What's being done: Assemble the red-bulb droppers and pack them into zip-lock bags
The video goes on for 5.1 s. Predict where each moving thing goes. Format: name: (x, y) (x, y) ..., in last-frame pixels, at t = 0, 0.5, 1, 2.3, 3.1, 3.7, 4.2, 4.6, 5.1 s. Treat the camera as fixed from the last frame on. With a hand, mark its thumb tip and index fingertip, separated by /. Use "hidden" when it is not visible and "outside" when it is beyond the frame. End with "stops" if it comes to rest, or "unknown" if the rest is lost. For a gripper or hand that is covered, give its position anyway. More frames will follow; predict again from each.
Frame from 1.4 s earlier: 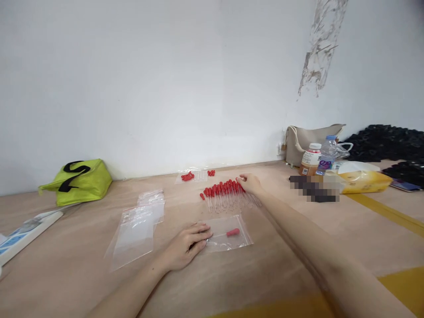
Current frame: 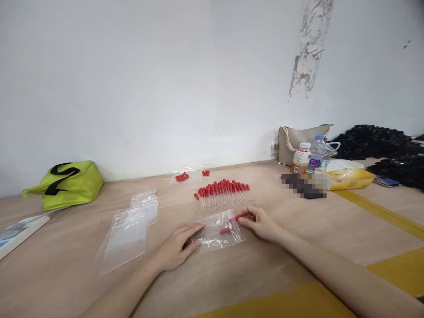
red-bulb dropper: (229, 223) (218, 229) (218, 229) (218, 229) (218, 229) hidden hidden hidden hidden
red-bulb dropper: hidden hidden (239, 188) (240, 211) (223, 226) (217, 230) (217, 230) (217, 230) hidden
red-bulb dropper: hidden hidden hidden hidden hidden hidden (236, 186) (242, 182) (244, 209)
left hand: (199, 241)/(207, 225) (200, 242)/(208, 230) (199, 241)/(207, 229) (200, 241)/(208, 230) (200, 241)/(207, 226) (199, 241)/(202, 235) stops
right hand: (239, 219)/(240, 217) (237, 218)/(233, 217) (234, 182)/(237, 181) (251, 198)/(252, 202) (233, 219)/(235, 216) (238, 196)/(237, 196) (232, 186)/(231, 186) (240, 174)/(239, 173) (253, 197)/(256, 197)

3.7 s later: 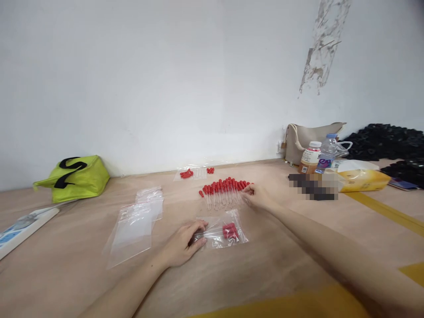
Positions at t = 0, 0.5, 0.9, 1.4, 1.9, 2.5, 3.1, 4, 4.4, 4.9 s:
red-bulb dropper: hidden (241, 184) (248, 180) (251, 208) (247, 214) (230, 221) (220, 220) stops
red-bulb dropper: hidden hidden hidden hidden hidden hidden (250, 189) (246, 184) (250, 207) (234, 217)
left hand: (205, 239)/(208, 232) (204, 239)/(206, 235) (205, 239)/(208, 233) (205, 238)/(209, 234) (205, 238)/(210, 225) (206, 238)/(211, 224) (205, 238)/(213, 229) unknown
right hand: (244, 195)/(242, 194) (237, 184)/(236, 184) (246, 172)/(245, 171) (259, 196)/(263, 196) (254, 202)/(257, 202) (238, 220)/(237, 219) (247, 185)/(246, 186) (247, 173)/(248, 172) (259, 195)/(264, 195) (242, 216)/(241, 213)

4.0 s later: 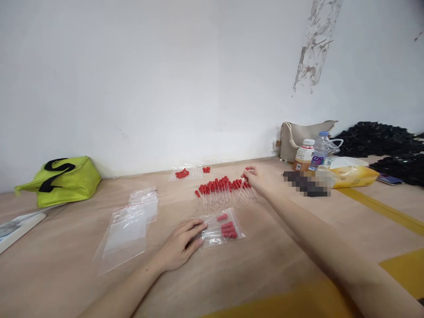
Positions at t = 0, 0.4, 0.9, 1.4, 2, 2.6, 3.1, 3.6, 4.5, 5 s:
clear zip-lock bag: (219, 227) (219, 227) (218, 227) (219, 227) (205, 236) (182, 206) (179, 203) stops
clear zip-lock bag: (125, 238) (125, 238) (125, 238) (125, 238) (125, 238) (125, 238) (125, 233) (129, 225) (222, 228) (222, 227)
red-bulb dropper: (242, 184) (246, 207) (231, 217) (219, 225) hidden hidden hidden hidden hidden hidden
right hand: (243, 173)/(244, 171) (255, 194)/(260, 194) (238, 215)/(238, 212) (238, 213)/(236, 211) (231, 242)/(226, 243) (243, 219)/(243, 222) (244, 217)/(243, 220) (245, 212)/(244, 215) (239, 188)/(241, 188) (238, 182)/(240, 186)

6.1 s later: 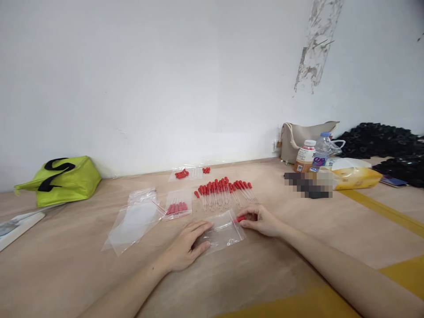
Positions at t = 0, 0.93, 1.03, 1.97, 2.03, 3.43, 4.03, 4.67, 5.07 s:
red-bulb dropper: (232, 223) (223, 232) stops
red-bulb dropper: hidden hidden hidden (239, 186) (239, 186) (221, 221) stops
red-bulb dropper: hidden hidden hidden hidden hidden hidden (243, 187) (253, 203) (238, 215)
right hand: (240, 225)/(238, 220) (233, 222)/(234, 227) (238, 219)/(237, 224) (235, 181)/(236, 183) (235, 178)/(236, 181) (246, 204)/(245, 204) (242, 186)/(243, 183) (257, 197)/(260, 193) (243, 214)/(246, 210)

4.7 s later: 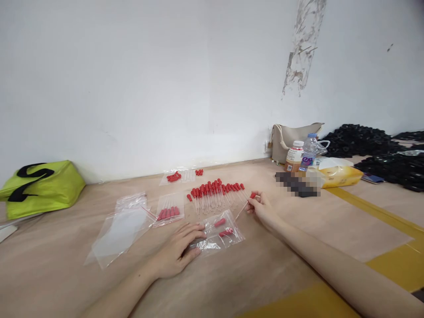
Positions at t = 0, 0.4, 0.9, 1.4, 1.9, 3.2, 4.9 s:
red-bulb dropper: (246, 205) (231, 219) (216, 229) (216, 229) (216, 229) (216, 229) hidden
red-bulb dropper: hidden hidden hidden (244, 192) hidden (240, 215) (215, 229)
right hand: (249, 199)/(253, 194) (236, 216)/(240, 213) (235, 219)/(230, 213) (245, 188)/(247, 187) unknown

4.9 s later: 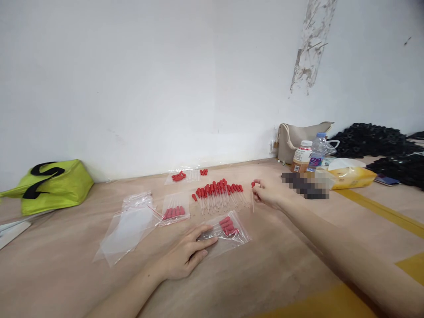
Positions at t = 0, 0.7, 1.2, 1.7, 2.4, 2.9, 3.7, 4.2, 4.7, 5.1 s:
clear zip-lock bag: (223, 235) (223, 233) (219, 234) (219, 234) (222, 234) (226, 238) (232, 232) (261, 183) (255, 193) (252, 192)
clear zip-lock bag: (128, 233) (128, 233) (128, 233) (128, 233) (128, 233) (128, 233) (128, 233) (128, 229) (162, 235) (197, 240)
red-bulb dropper: (253, 195) (248, 225) (237, 235) (229, 236) (227, 240) hidden hidden hidden hidden hidden
left hand: (205, 252)/(219, 239) (206, 251)/(219, 240) (207, 251)/(218, 231) (207, 251)/(218, 232) (206, 250)/(218, 233) (208, 255)/(221, 239) (202, 243)/(208, 227) (148, 227)/(143, 220) unknown
right hand: (251, 189)/(250, 182) (250, 226)/(253, 221) (249, 231)/(249, 225) (240, 229)/(243, 232) (239, 225)/(245, 227) (238, 224)/(241, 225) (246, 216)/(248, 220) (267, 178)/(271, 182) (257, 194)/(264, 202) (250, 189)/(247, 190)

